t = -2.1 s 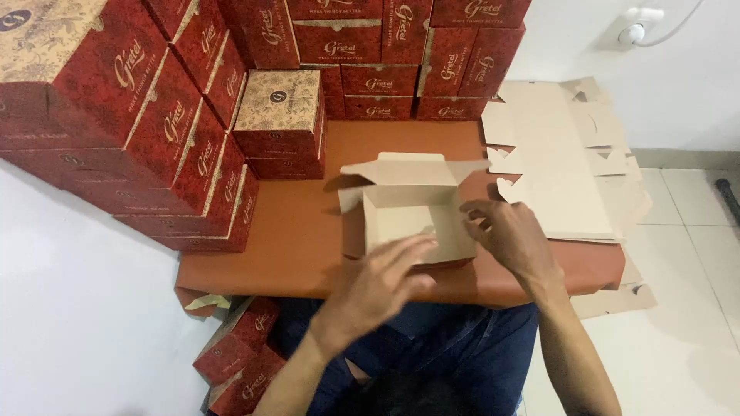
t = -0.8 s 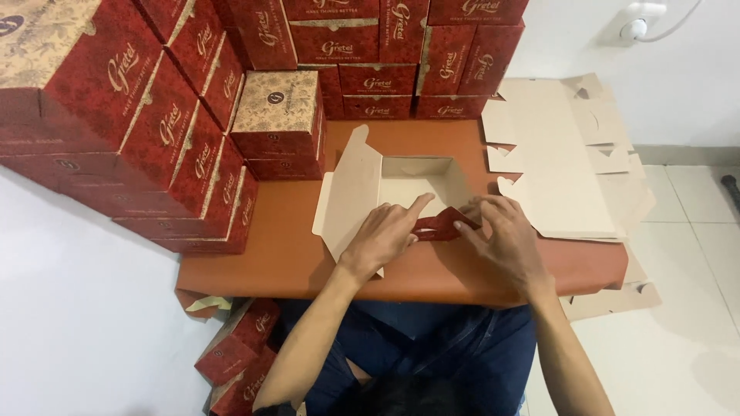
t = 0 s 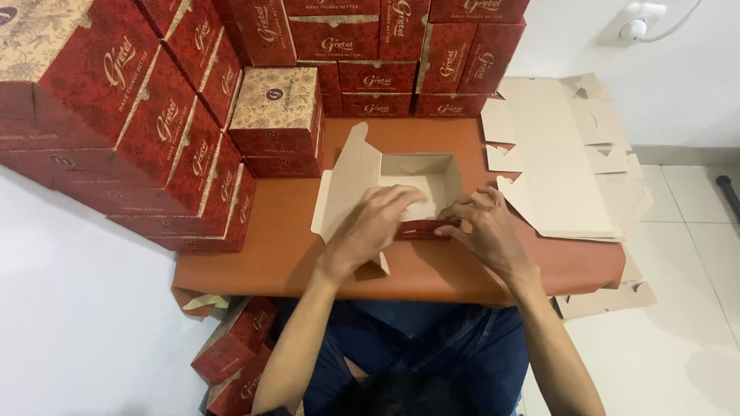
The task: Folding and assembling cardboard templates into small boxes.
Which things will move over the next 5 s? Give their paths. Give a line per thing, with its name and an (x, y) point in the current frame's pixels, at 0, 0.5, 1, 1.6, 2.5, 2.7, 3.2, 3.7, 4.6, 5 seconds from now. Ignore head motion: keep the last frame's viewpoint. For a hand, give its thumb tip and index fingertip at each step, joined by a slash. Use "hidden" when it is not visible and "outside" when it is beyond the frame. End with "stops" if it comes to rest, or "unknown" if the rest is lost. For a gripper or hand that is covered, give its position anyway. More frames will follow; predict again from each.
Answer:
red and tan cardboard box: (410, 198) (409, 197) (411, 198) (410, 195) (420, 214) (419, 208) (413, 206) (408, 204) (406, 212) (408, 220)
left hand: (395, 220)/(425, 199) (393, 231)/(390, 228) (391, 226)/(400, 208) (405, 233)/(403, 227) (402, 244)/(398, 257) (391, 227)/(385, 232) (358, 212)/(375, 217) (345, 168)/(330, 148) (361, 192)/(362, 178) (362, 210)/(367, 175)
right hand: (440, 233)/(444, 221) (438, 231)/(441, 218) (440, 231)/(442, 221) (439, 233)/(445, 226) (453, 185)/(446, 174) (456, 189)/(454, 180) (460, 207)/(455, 198) (455, 192)/(469, 147) (468, 204)/(465, 194) (452, 221)/(453, 176)

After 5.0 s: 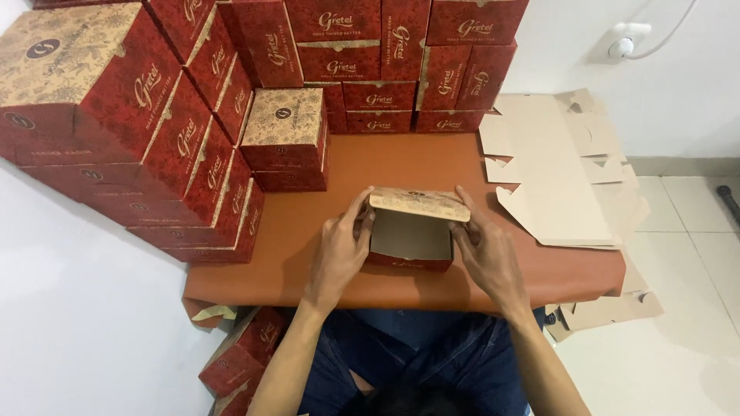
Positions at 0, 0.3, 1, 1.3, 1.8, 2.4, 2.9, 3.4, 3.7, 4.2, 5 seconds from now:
red and tan cardboard box: (414, 229) (415, 227) (414, 225) (412, 223) (413, 225) (411, 224) (411, 223) (412, 223) (411, 221) (411, 215) (410, 207)
left hand: (370, 218)/(375, 186) (370, 233)/(375, 197) (370, 255)/(381, 202) (377, 245)/(392, 225) (382, 254)/(392, 230) (376, 250)/(390, 231) (390, 257)/(391, 229) (381, 260)/(388, 228) (380, 261)/(384, 227) (380, 260)/(382, 225) (382, 265)/(379, 214)
right hand: (457, 228)/(456, 186) (458, 246)/(453, 194) (439, 273)/(445, 209) (439, 250)/(438, 215) (440, 254)/(435, 231) (437, 254)/(433, 233) (442, 247)/(435, 233) (438, 259)/(437, 232) (440, 248)/(442, 224) (448, 241)/(455, 218) (451, 242)/(451, 211)

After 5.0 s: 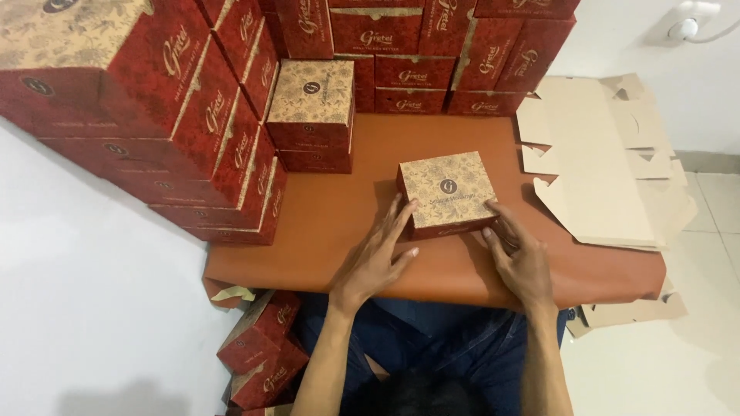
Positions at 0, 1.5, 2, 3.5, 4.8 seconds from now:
red and tan cardboard box: (446, 194) (297, 60) (300, 65) stops
die-cut cardboard box template: (592, 162) (592, 162) (592, 162) (637, 171) (449, 201)
left hand: (413, 253)/(415, 200) (367, 145)/(322, 84) (405, 162)/(401, 138) (586, 177)/(590, 158) (386, 240)/(386, 221)
right hand: (487, 234)/(490, 201) (338, 38)/(346, 3) (425, 83)/(425, 65) outside (519, 236)/(525, 233)

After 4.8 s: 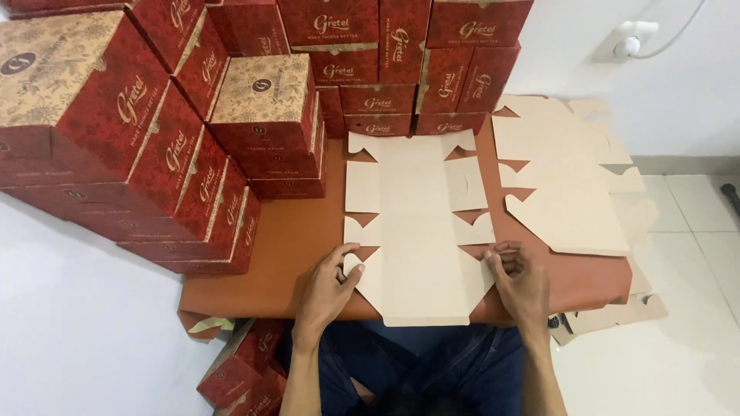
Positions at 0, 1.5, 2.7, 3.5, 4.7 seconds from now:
left hand: (358, 268)/(358, 249) (361, 269)/(353, 250) (419, 310)/(405, 277) (402, 301)/(390, 255) (405, 317)/(395, 298)
right hand: (488, 253)/(495, 250) (441, 285)/(437, 281) (442, 290)/(439, 278) (444, 301)/(446, 266) (440, 318)/(448, 297)

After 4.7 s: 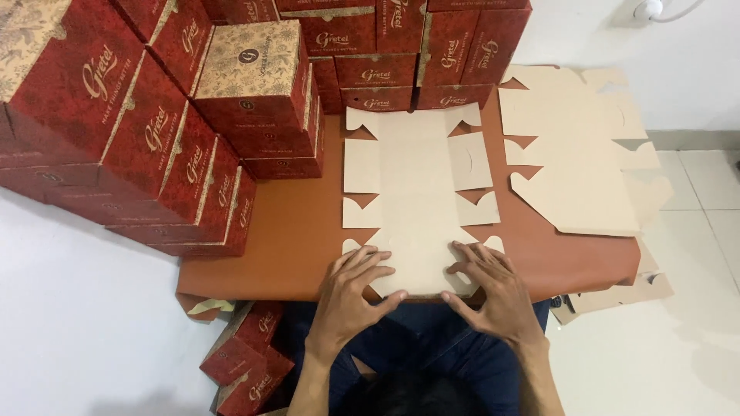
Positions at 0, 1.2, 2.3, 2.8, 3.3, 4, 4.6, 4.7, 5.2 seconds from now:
die-cut cardboard box template: (419, 201) (414, 199) (416, 197) (417, 196) (419, 200) (420, 195) (424, 223) (424, 234) (436, 217)
left hand: (405, 295)/(395, 275) (406, 287)/(395, 276) (406, 232)/(387, 201) (416, 237)/(399, 216) (392, 220)/(377, 177) (379, 243)/(382, 221) (362, 299)/(378, 266) (347, 312)/(378, 284) (374, 225)/(379, 207)
right hand: (441, 296)/(450, 275) (447, 236)/(449, 200) (437, 236)/(434, 216) (438, 235)/(433, 215) (439, 233)/(435, 191) (471, 244)/(466, 224) (493, 312)/(463, 282) (502, 322)/(472, 297) (491, 212)/(502, 191)

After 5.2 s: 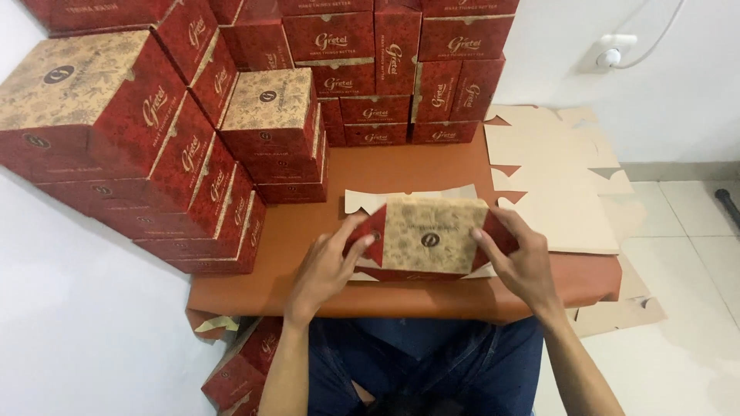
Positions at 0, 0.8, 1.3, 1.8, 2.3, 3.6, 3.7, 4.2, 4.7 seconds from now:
die-cut cardboard box template: (425, 236) (416, 216) (412, 218) (413, 217) (412, 217) (418, 210) (417, 211) (415, 215) (413, 227)
left hand: (370, 242)/(374, 227) (373, 197)/(369, 191) (404, 222)/(393, 192) (415, 237)/(401, 201) (414, 232)/(401, 201) (380, 207)/(373, 186) (378, 207)/(375, 187) (362, 217)/(378, 206) (387, 266)/(397, 237)
right hand: (475, 232)/(483, 213) (443, 191)/(443, 178) (415, 210)/(433, 186) (419, 239)/(425, 205) (420, 241)/(426, 202) (454, 195)/(456, 170) (454, 199)/(451, 181) (466, 215)/(454, 209) (448, 259)/(425, 243)

